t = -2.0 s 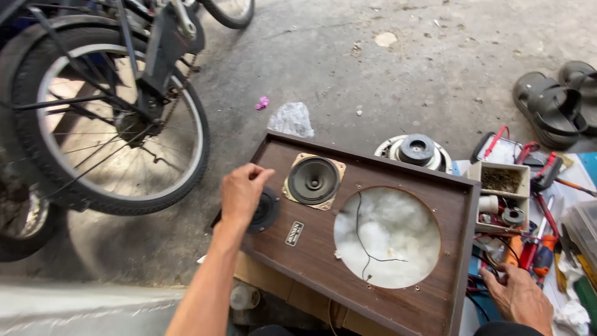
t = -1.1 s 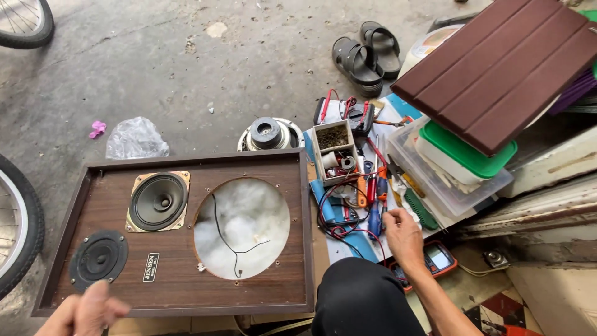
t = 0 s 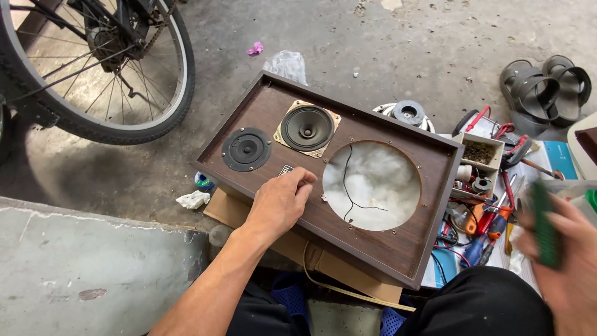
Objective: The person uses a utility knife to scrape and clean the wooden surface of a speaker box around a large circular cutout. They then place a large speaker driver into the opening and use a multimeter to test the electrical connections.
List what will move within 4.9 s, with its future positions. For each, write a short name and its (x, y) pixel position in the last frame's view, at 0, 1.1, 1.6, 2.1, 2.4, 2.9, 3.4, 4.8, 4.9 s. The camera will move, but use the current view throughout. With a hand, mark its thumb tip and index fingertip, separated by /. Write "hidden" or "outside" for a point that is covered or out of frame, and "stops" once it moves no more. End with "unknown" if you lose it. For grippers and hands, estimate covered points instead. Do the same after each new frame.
green utility knife: (545, 224) (363, 191) (359, 190) (351, 186) (353, 185) (355, 183) (352, 188) (352, 205) (350, 205)
left hand: (308, 186)/(312, 183) (315, 185)/(310, 185) (313, 187)/(310, 185) (310, 187)/(308, 187) (315, 186)/(310, 190) (318, 186)/(312, 189) (313, 186)/(310, 182) (318, 210)/(306, 196) (318, 208)/(306, 196)
right hand: (544, 222)/(527, 205) (372, 192)/(360, 194) (348, 197)/(346, 189) (343, 190)/(343, 186) (347, 193)/(346, 187) (348, 191)/(351, 189) (347, 196)/(344, 200) (350, 217)/(340, 196) (349, 218)/(338, 196)

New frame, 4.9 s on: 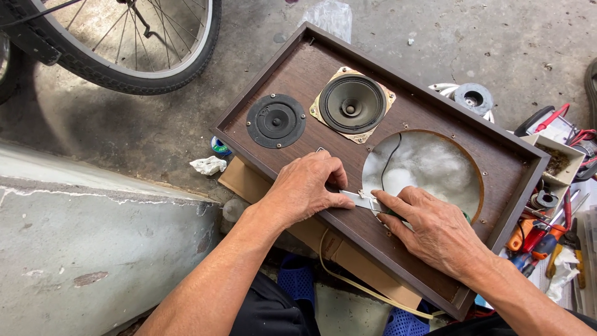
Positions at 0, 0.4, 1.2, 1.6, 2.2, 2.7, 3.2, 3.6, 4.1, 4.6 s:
green utility knife: (392, 208) (395, 208) (430, 177) (431, 180) (398, 207) (427, 195) (411, 187) (400, 187) stops
left hand: (353, 206)/(340, 189) (353, 200)/(345, 188) (362, 193)/(361, 189) (361, 187)/(359, 187) (357, 183)/(357, 182) (355, 194)/(347, 182) (389, 252)/(363, 195) (393, 256)/(364, 195) (386, 246)/(360, 201) (348, 182)/(346, 180)
right hand: (386, 220)/(377, 193) (389, 221)/(379, 196) (425, 186)/(419, 168) (426, 187)/(424, 176) (392, 217)/(392, 202) (408, 196)/(397, 186) (396, 178)/(397, 193) (377, 186)/(394, 206) (375, 189)/(397, 209) (374, 189)/(386, 207)

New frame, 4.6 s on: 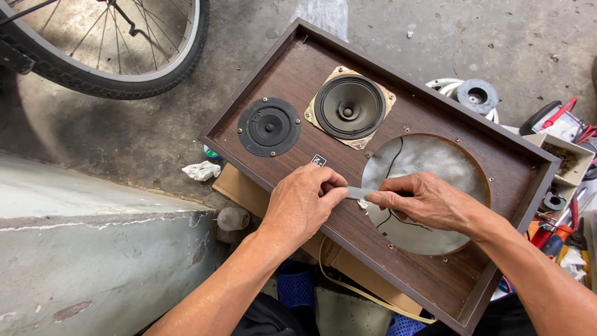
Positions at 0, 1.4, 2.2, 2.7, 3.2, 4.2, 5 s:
green utility knife: (396, 195) (397, 190) (405, 198) (408, 196) (406, 195) (406, 197) (439, 208)
left hand: (345, 191)/(344, 189) (353, 195)/(346, 199) (358, 198)/(350, 201) (356, 194)/(352, 200) (355, 191)/(349, 195) (360, 191)/(355, 194) (424, 185)/(408, 173)
right hand: (374, 197)/(386, 215) (369, 197)/(412, 201) (377, 202)/(403, 215) (381, 201)/(398, 211) (375, 198)/(402, 208) (383, 201)/(409, 212) (437, 174)/(429, 216)

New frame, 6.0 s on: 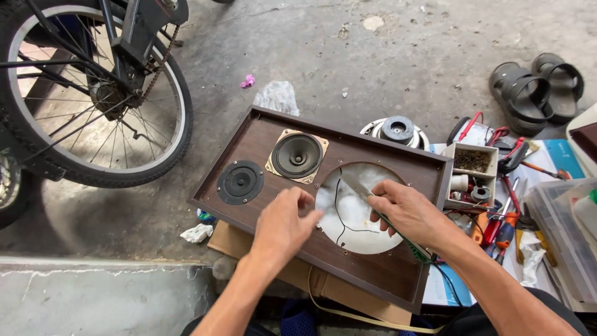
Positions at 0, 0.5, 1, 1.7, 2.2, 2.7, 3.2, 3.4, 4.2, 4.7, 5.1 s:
green utility knife: (385, 217) (365, 220) (351, 214) (346, 211) (345, 211) (345, 212) (346, 212) (346, 213) stops
left hand: (321, 213)/(313, 205) (319, 226)/(311, 224) (314, 230)/(313, 220) (350, 266)/(317, 227) (349, 266)/(317, 226) (348, 267)/(317, 226) (348, 267)/(317, 226) (348, 268)/(317, 226) (315, 237)/(304, 223) (305, 220)/(303, 222) (305, 220)/(304, 222)
right hand: (371, 201)/(367, 203) (355, 216)/(355, 227) (338, 210)/(350, 225) (327, 215)/(343, 225) (326, 214)/(345, 225) stops

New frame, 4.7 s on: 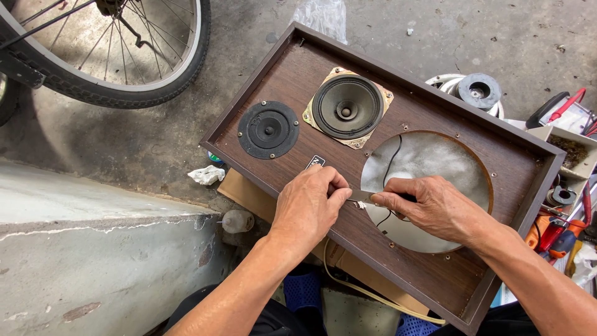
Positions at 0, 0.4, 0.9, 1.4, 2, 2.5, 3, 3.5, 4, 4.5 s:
green utility knife: (397, 198) (399, 200) (398, 198) (404, 199) (431, 161) (424, 191) (423, 190) (452, 176) (472, 188) (479, 185)
left hand: (346, 194)/(342, 195) (347, 195)/(345, 196) (343, 196)/(342, 198) (352, 195)/(347, 203) (368, 218)/(354, 198) (353, 201)/(348, 204) (349, 207)/(343, 211) (438, 29)/outside (355, 225)/(362, 180) (355, 243)/(368, 199)
right hand: (374, 194)/(392, 214) (377, 195)/(397, 213) (374, 194)/(396, 210) (380, 203)/(402, 211) (412, 157)/(428, 185) (402, 188)/(414, 207) (406, 188)/(413, 205) (436, 180)/(432, 171) (459, 181)/(451, 174) (464, 179)/(457, 169)

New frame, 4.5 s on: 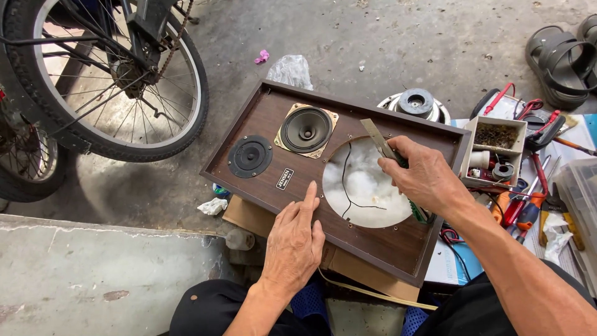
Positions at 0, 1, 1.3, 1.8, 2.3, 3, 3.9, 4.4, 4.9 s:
green utility knife: (396, 164) (357, 182) (352, 182) (352, 191) (345, 190) (346, 191) (359, 163) (403, 127) (409, 179)
left hand: (316, 225)/(312, 185) (334, 235)/(327, 219) (338, 234)/(328, 215) (337, 233)/(325, 219) (340, 235)/(326, 217) (341, 236)/(326, 219) (357, 245)/(337, 206) (344, 227)/(320, 192) (330, 224)/(316, 203)
right hand: (382, 161)/(381, 157) (340, 186)/(342, 191) (341, 188)/(342, 192) (339, 191)/(352, 206) (328, 191)/(345, 204) (329, 194)/(347, 206) (351, 161)/(359, 180) (390, 112)/(389, 123) (380, 168)/(372, 163)

